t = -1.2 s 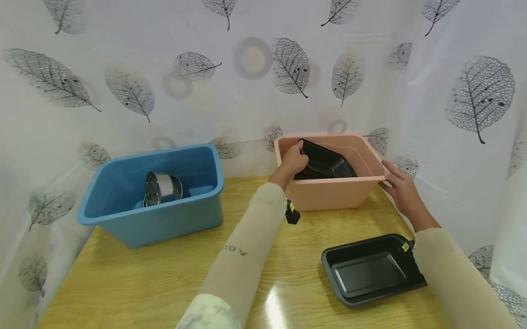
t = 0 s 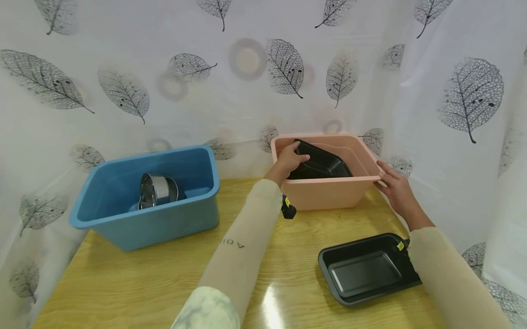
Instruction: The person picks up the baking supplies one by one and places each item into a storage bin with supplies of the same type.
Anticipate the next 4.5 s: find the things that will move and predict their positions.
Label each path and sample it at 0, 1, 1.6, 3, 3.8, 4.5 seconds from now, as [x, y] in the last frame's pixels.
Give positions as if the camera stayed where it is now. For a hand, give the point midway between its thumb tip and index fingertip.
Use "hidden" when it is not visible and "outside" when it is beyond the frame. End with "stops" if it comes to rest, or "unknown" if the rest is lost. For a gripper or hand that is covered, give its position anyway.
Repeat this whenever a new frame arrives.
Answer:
left hand: [303, 148] [305, 145] [309, 144] [315, 242] [334, 270] [331, 267]

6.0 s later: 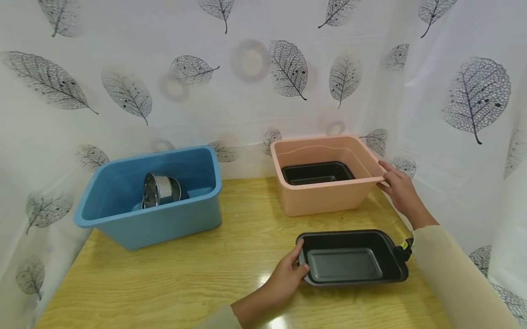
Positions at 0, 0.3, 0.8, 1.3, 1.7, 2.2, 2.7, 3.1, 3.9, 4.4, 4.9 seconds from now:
black loaf pan: [351, 259] [346, 259] [339, 259] [335, 255] [335, 249] [330, 218] [325, 186] [320, 167] [319, 155] [321, 160] [326, 165]
left hand: [306, 252] [301, 252] [295, 253] [288, 248] [288, 238] [280, 213] [275, 184] [274, 166] [286, 148] [295, 149] [304, 152]

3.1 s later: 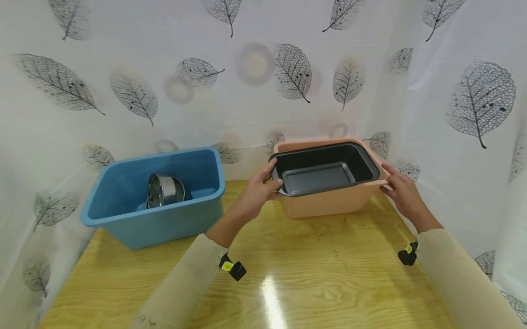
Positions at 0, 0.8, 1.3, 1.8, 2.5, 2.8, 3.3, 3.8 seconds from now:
black loaf pan: [324, 169] [322, 157] [324, 162] [329, 167] [327, 169] [326, 170] [324, 176] [324, 176]
left hand: [277, 167] [289, 149] [298, 151] [307, 154] [307, 152] [307, 150] stops

